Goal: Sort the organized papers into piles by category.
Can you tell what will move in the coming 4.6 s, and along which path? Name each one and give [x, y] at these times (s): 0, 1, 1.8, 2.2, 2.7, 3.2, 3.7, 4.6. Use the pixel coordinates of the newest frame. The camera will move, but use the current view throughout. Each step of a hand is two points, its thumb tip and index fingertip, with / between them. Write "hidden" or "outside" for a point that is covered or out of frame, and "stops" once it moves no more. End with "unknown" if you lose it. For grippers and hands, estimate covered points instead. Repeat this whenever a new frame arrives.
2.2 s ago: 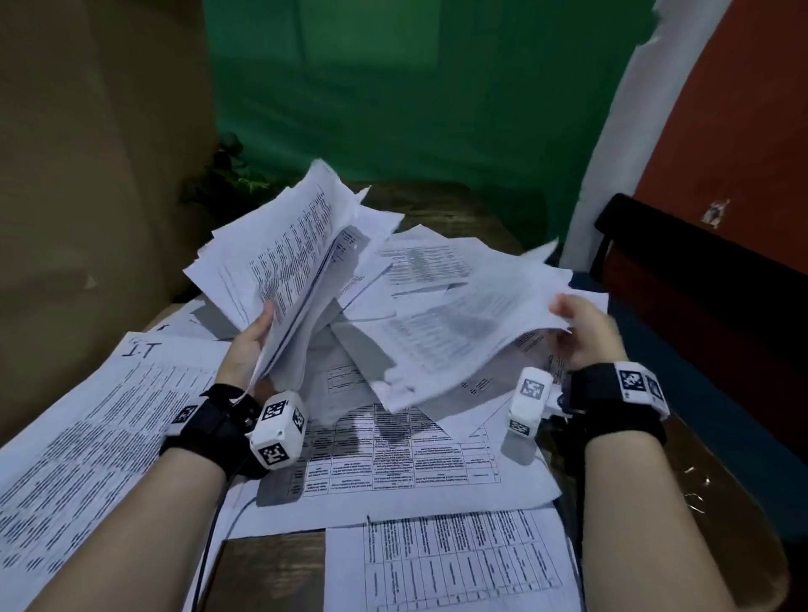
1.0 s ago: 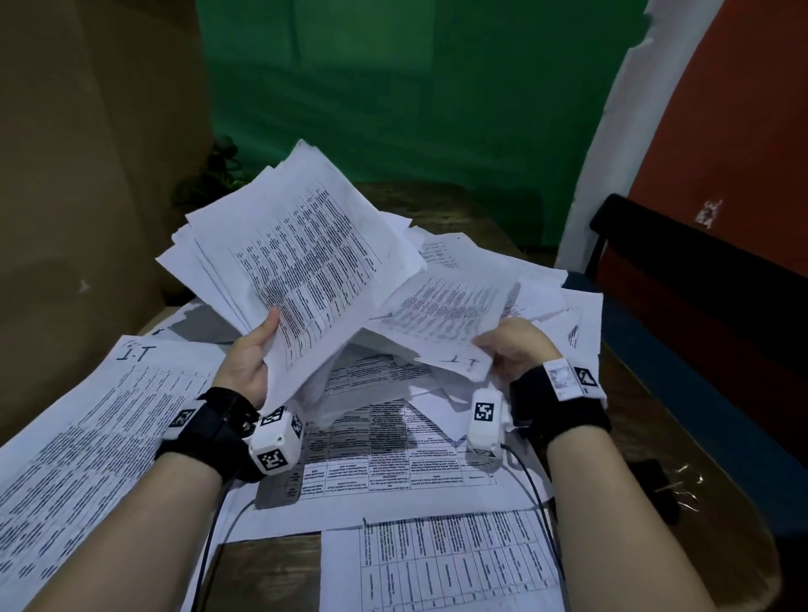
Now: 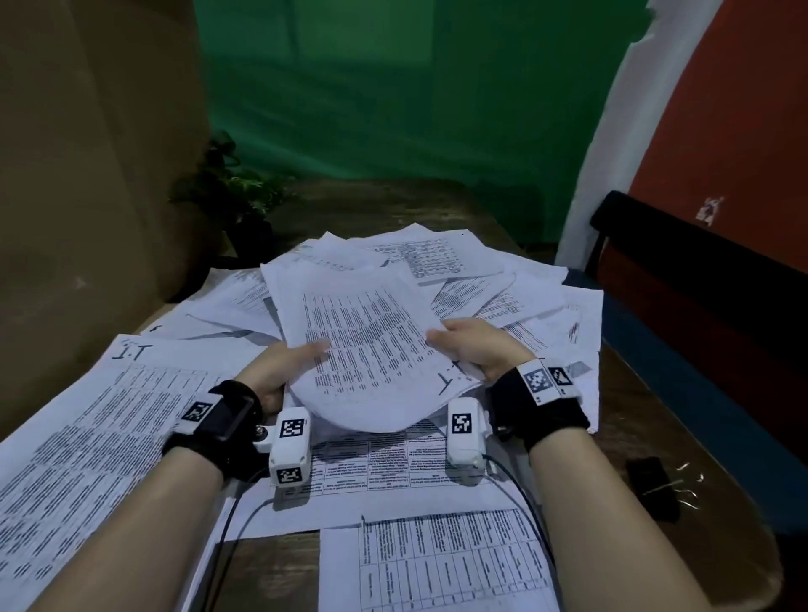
stack of printed papers marked I.T: [364, 343] [356, 323] [345, 309] [320, 284] [338, 310] [356, 337] [359, 332] [364, 340]
printed sheet marked I.T: [366, 341] [356, 325] [351, 313] [326, 284] [342, 312] [360, 339] [363, 332] [367, 340]
small bunch of printed sheets: [518, 303] [540, 276] [538, 253] [526, 244] [531, 306] [509, 268] [603, 258] [565, 227]
left hand: [333, 326]/[332, 335] [307, 334]/[304, 323] [302, 327]/[300, 316] [286, 314]/[286, 304] [295, 331]/[293, 320] [304, 341]/[304, 334] [305, 336]/[307, 330] [310, 350]/[317, 336]
right hand: [427, 329]/[433, 346] [535, 293]/[541, 294] [535, 293]/[535, 294] [521, 316]/[525, 311] [503, 318]/[526, 320] [544, 307]/[538, 319] [568, 323]/[573, 317] [558, 277]/[541, 257]

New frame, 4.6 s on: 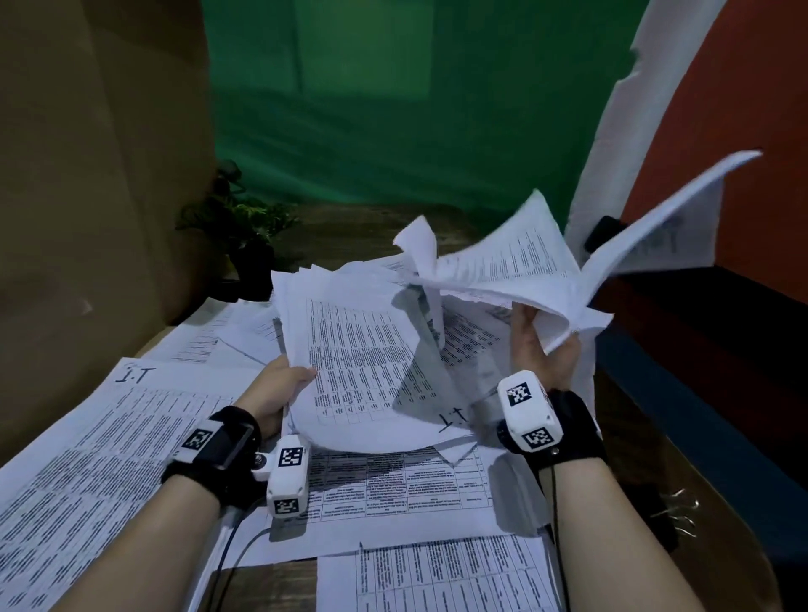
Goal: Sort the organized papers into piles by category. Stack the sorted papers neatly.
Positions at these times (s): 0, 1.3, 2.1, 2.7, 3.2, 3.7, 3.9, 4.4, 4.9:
stack of printed papers marked I.T: [364, 363] [375, 360] [390, 308] [412, 300] [415, 285] [443, 239] [427, 212] [403, 321] [403, 303]
small bunch of printed sheets: [555, 259] [383, 353] [396, 298] hidden hidden hidden hidden hidden hidden
left hand: [310, 373]/[317, 359] [320, 380]/[324, 376] [325, 316]/[326, 301] [330, 227]/[308, 211] [338, 202]/[320, 179] [338, 242]/[305, 230] [332, 271]/[322, 264] [290, 286]/[281, 269] [282, 293]/[293, 261]
right hand: [550, 306]/[534, 285] [463, 369]/[459, 363] [445, 312]/[445, 304] [487, 241]/[479, 229] [485, 189]/[500, 185] [528, 195]/[527, 206] [516, 227]/[518, 221] [494, 301]/[496, 286] [501, 292]/[504, 281]

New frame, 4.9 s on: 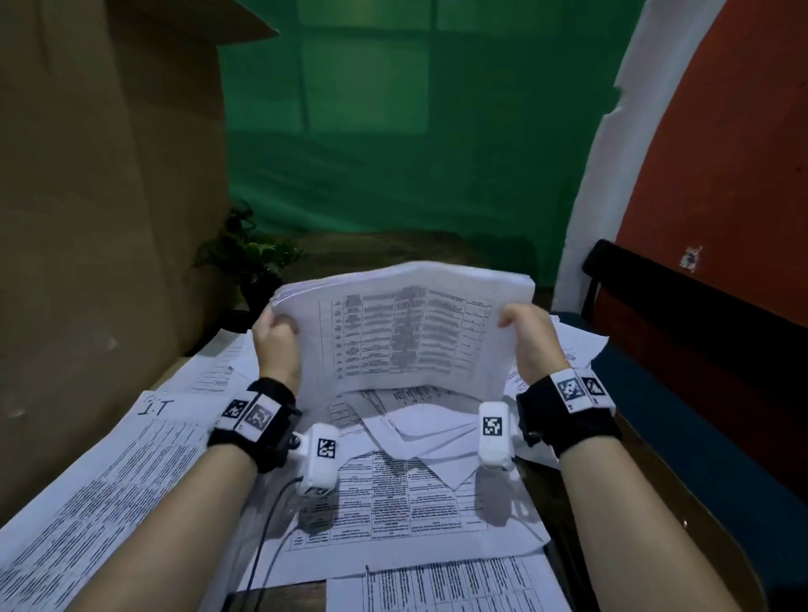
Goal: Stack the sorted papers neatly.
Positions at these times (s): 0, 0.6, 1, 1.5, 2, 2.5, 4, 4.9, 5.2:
stack of printed papers marked I.T: [404, 334] [409, 348] [409, 348] [360, 316] [243, 363] [160, 579] [90, 521] stops
loose stack of printed papers: hidden hidden hidden hidden [311, 365] [311, 365] [340, 331] [288, 319] [298, 339]
printed sheet with table: hidden hidden hidden hidden [419, 330] [419, 330] [419, 330] [419, 330] [395, 312]
left hand: [291, 328]/[302, 298] [285, 324]/[296, 304] [305, 325]/[316, 323] [279, 335]/[285, 327] [154, 160]/[158, 139] [267, 278]/[286, 274] [313, 352]/[311, 355] [270, 351]/[279, 359] [280, 372]/[292, 368]
right hand: [495, 323]/[497, 313] [513, 321]/[514, 310] [513, 335]/[507, 317] [396, 341]/[398, 357] [275, 420]/[273, 404] [174, 564]/[194, 561] [384, 366]/[384, 357] [359, 354]/[361, 355] [448, 334]/[446, 329]

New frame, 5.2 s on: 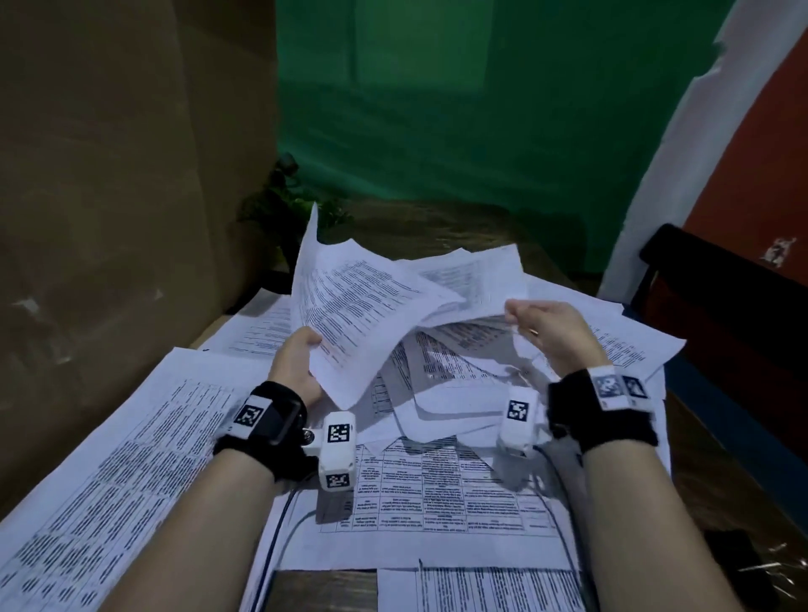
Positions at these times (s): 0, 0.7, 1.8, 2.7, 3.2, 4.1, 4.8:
loose stack of printed papers: [360, 305] [386, 349] [375, 319] [390, 350] [394, 351] [394, 350] [375, 313]
printed sheet with table: [467, 284] [508, 290] [488, 300] [488, 300] [488, 300] [386, 337] [365, 300]
few printed sheets: hidden hidden hidden hidden hidden [477, 331] [455, 365]
left hand: [327, 339]/[338, 336] [334, 371]/[341, 361] [350, 341]/[339, 341] [317, 320]/[332, 348] [342, 356]/[342, 336] [328, 331]/[348, 345] [329, 325]/[334, 327]
right hand: [511, 314]/[506, 308] [543, 327]/[544, 317] [506, 341]/[513, 348] [421, 367]/[405, 376] [549, 331]/[548, 327] [427, 369]/[412, 377] [478, 384]/[493, 377]

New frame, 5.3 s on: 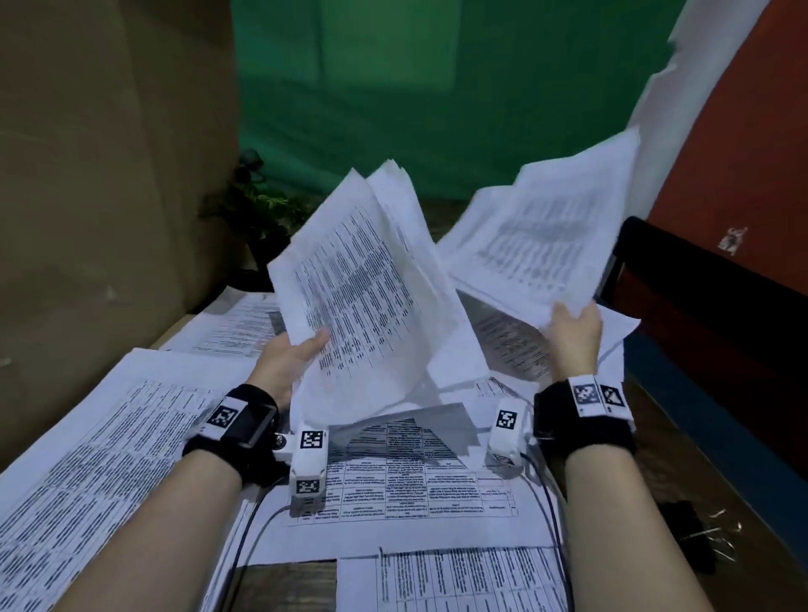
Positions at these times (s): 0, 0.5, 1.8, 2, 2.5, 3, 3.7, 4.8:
loose stack of printed papers: [366, 297] [367, 355] [368, 348] [375, 346] [369, 338] [320, 276] [351, 345] [376, 344]
few printed sheets: [543, 233] [434, 282] hidden hidden hidden hidden hidden hidden
sheet with red print: [530, 338] [530, 338] [388, 324] [383, 343] [368, 339] [315, 270] hidden hidden
printed sheet with table: hidden hidden [488, 340] [488, 340] [488, 340] [457, 342] [467, 292] [394, 345]
left hand: [328, 331]/[330, 332] [297, 351]/[304, 355] [306, 333]/[313, 345] [319, 351]/[317, 353] [324, 363]/[322, 359] [280, 324]/[292, 328] [305, 347]/[315, 352] [311, 344]/[326, 350]
right hand: [558, 308]/[560, 295] [474, 332]/[472, 320] [376, 376]/[367, 387] [378, 361]/[381, 386] [428, 347]/[425, 320] [510, 346]/[514, 345] [485, 336]/[480, 331] [448, 331]/[448, 363]

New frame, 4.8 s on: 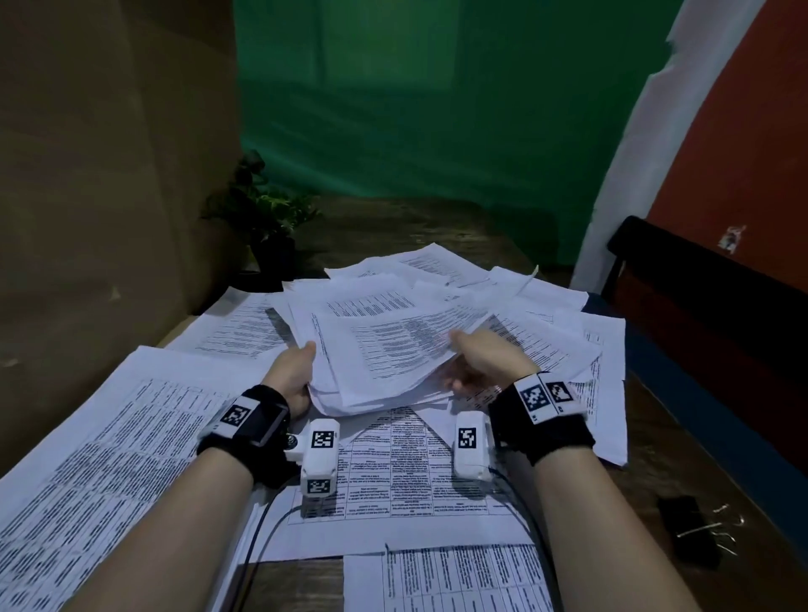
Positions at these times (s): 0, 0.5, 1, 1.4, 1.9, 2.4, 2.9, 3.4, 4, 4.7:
loose stack of printed papers: [379, 343] [375, 342] [374, 329] [374, 348] [361, 339] [383, 321] [394, 320] [388, 348] stops
printed sheet with table: [398, 343] [387, 342] [406, 320] [394, 340] [458, 310] [422, 321] [441, 313] [410, 337] [425, 317] [386, 341]
left hand: [314, 343]/[329, 349] [316, 352]/[329, 348] [314, 342]/[323, 344] [316, 356]/[328, 361] [342, 355]/[341, 356] [339, 348]/[326, 329] [337, 353]/[337, 335] [317, 328]/[331, 344] [319, 333]/[342, 343] [338, 365]/[334, 353]
right hand: [451, 330]/[450, 362] [439, 338]/[446, 336] [444, 339]/[444, 347] [442, 334]/[455, 337] [477, 340]/[501, 330] [472, 320]/[475, 350] [506, 351]/[509, 348] [473, 360]/[478, 357] [485, 327]/[481, 325] [518, 330]/[550, 332]

